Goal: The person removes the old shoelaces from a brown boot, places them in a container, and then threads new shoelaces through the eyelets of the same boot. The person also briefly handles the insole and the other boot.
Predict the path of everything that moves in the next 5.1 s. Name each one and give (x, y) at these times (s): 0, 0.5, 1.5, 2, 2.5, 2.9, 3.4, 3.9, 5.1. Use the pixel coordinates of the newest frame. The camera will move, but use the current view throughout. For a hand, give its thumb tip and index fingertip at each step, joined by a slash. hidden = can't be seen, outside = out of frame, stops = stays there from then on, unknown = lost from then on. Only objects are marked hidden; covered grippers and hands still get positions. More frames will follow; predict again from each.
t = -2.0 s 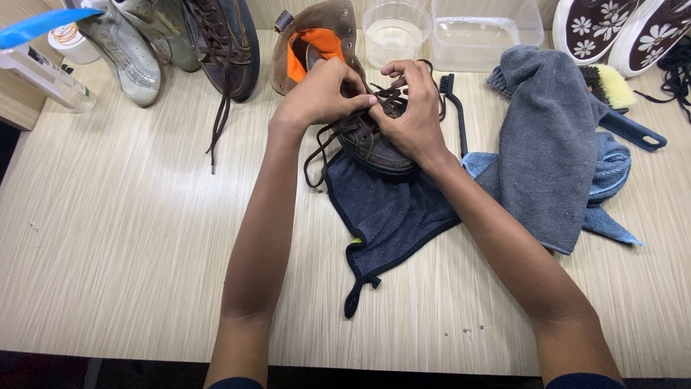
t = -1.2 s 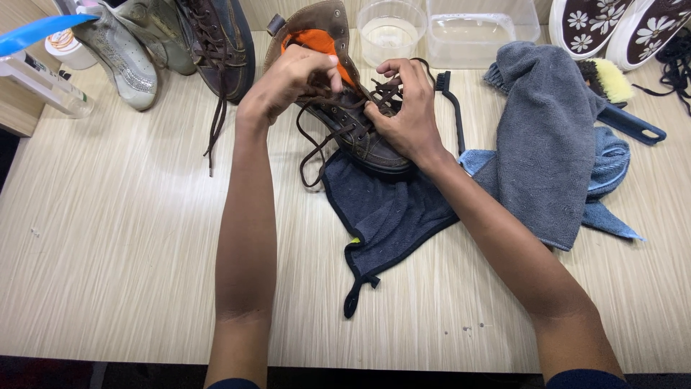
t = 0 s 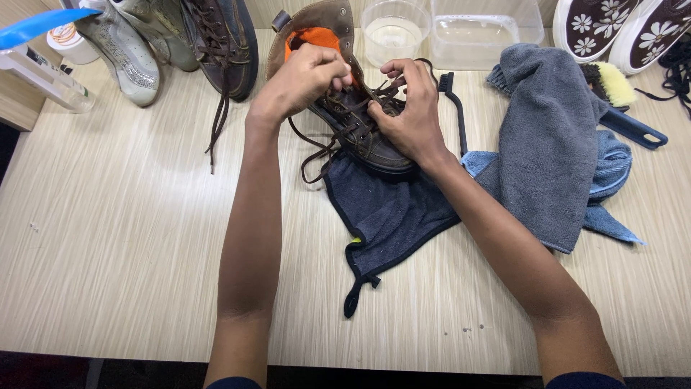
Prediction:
dark brown shoelace: (345, 106) (357, 112) (345, 124) (350, 123) (361, 119) (365, 122) (376, 126) (385, 125) (427, 136)
left hand: (346, 69)/(351, 87) (362, 106)/(364, 105) (345, 99)/(355, 101) (369, 104)/(352, 125) (368, 108)/(368, 98) (366, 105)/(360, 83) (384, 93)/(348, 82) (380, 91)/(346, 75) (376, 92)/(351, 94)
right hand: (376, 102)/(383, 73) (374, 102)/(381, 74) (376, 101)/(379, 79) (370, 97)/(380, 80) (391, 108)/(379, 108) (384, 119)/(372, 123) (389, 140)/(384, 125) (398, 122)/(417, 120) (494, 167)/(489, 168)

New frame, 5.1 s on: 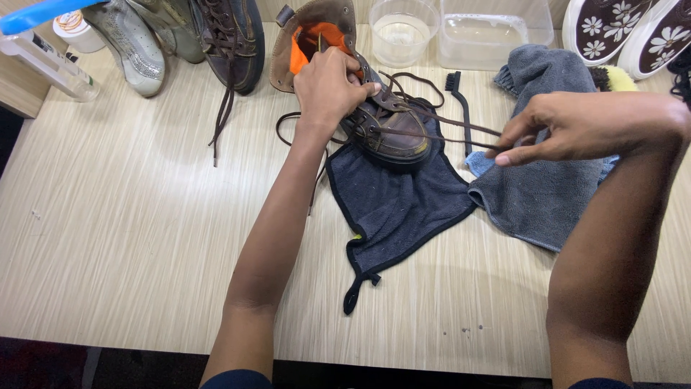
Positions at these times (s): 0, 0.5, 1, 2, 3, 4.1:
dark brown shoelace: (432, 134) (383, 125) (417, 164) (374, 164) (372, 173) (360, 185)
right hand: (498, 167)/(493, 168) (383, 135)/(386, 126) (468, 201)/(470, 201) (354, 149)/(387, 162) (366, 197)/(390, 199) (346, 143)/(385, 147)

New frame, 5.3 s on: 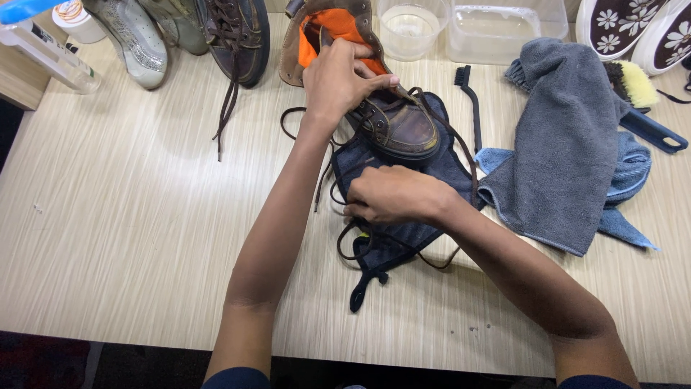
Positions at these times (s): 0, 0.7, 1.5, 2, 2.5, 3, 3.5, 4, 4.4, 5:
dark brown shoelace: (354, 219) (379, 221) (380, 221) (380, 220) (378, 221) (378, 221) (378, 222) (473, 182) (474, 183) (478, 163)
left hand: (404, 80)/(372, 50) (399, 87)/(374, 65) (403, 85)/(373, 57) (404, 82)/(374, 57) (402, 80)/(375, 59) (402, 81)/(374, 61) (403, 82)/(375, 61) (401, 83)/(374, 64) (402, 83)/(376, 64) (467, 91)/(465, 89)
right hand: (347, 213)/(368, 210) (417, 91)/(421, 91) (406, 95)/(406, 90) (422, 79)/(421, 74) (439, 86)/(446, 87) (409, 95)/(412, 94) (420, 87)/(417, 72) (464, 83)/(467, 83) (407, 92)/(410, 89) (464, 18)/(461, 24)

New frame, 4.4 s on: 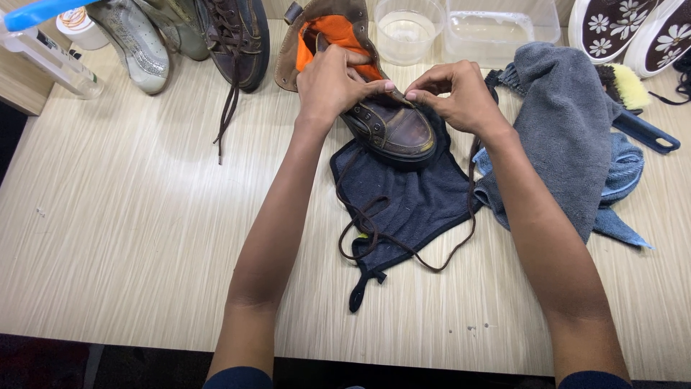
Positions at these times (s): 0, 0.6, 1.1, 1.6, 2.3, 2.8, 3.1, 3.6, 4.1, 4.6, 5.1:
dark brown shoelace: (471, 184) (473, 163) (476, 159) (464, 137) (460, 109) (423, 108) (421, 109) (430, 82) (423, 61) (423, 60) (412, 65)
left hand: (398, 86)/(373, 69) (461, 94)/(459, 92) (408, 52)/(398, 54) (457, 76)/(451, 35) (384, 8)/(402, 50) (427, 49)/(418, 81) (425, 40)/(429, 57) (446, 45)/(443, 72) (418, 25)/(436, 53) (413, 31)/(430, 42) (411, 26)/(438, 43)
right hand: (404, 96)/(407, 93) (457, 23)/(454, 29) (446, 52)/(443, 74) (448, 37)/(427, 33) (459, 31)/(452, 64) (461, 25)/(448, 47) (415, 72)/(405, 34) (429, 64)/(410, 46) (413, 57)/(417, 49) (425, 71)/(436, 67) (413, 84)/(411, 101)

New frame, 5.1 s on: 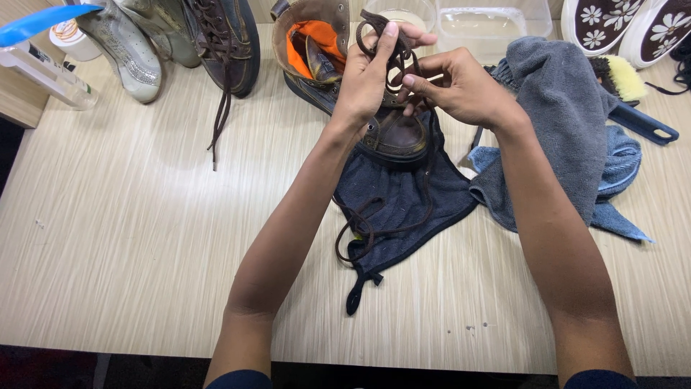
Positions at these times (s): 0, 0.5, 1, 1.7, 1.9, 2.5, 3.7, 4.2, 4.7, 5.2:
dark brown shoelace: (397, 63) (415, 69) (404, 59) (415, 58) (393, 53) (345, 58) (405, 51) (381, 39) (354, 38) (399, 32)
left hand: (394, 23)/(423, 39) (412, 35)/(427, 38) (412, 30)/(410, 60) (441, 52)/(447, 41) (415, 39)/(410, 64) outside/(309, 18) (417, 28)/(452, 19) (408, 28)/(401, 20) (361, 24)/(389, 22) (415, 40)/(418, 28)
right hand: (400, 81)/(400, 99) (442, 35)/(443, 52) (424, 25)/(431, 4) (423, 28)/(424, 40) (418, 36)/(415, 19) (420, 60)/(421, 59) (410, 52)/(403, 56) (412, 36)/(411, 45) (383, 67)/(366, 37) (419, 38)/(415, 20)

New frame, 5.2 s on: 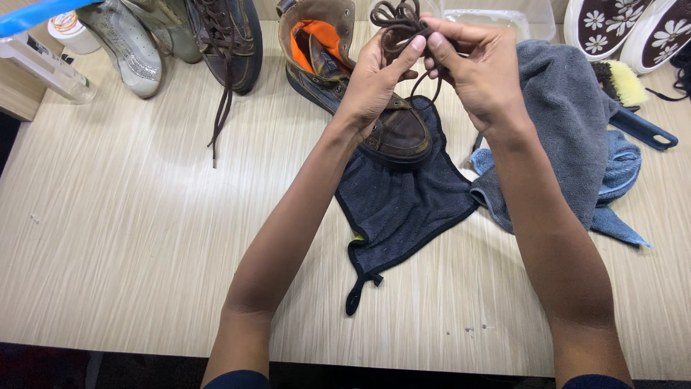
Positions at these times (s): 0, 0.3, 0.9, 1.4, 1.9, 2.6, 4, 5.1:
dark brown shoelace: (405, 32) (422, 48) (436, 61) (428, 64) (395, 36) (399, 32) (405, 22) (393, 34)
left hand: (421, 41)/(424, 28) (435, 48)/(436, 24) (429, 27)/(458, 44) (415, 29)/(445, 26) (389, 28)/(398, 6) (384, 16)/outside (353, 41)/outside (354, 42)/outside
right hand: (424, 39)/(421, 20) (438, 36)/(431, 32) (442, 32)/(423, 38) (431, 38)/(409, 18) (398, 55)/(402, 12) (398, 29)/(390, 15) (413, 20)/(412, 3) (409, 34)/(394, 34)

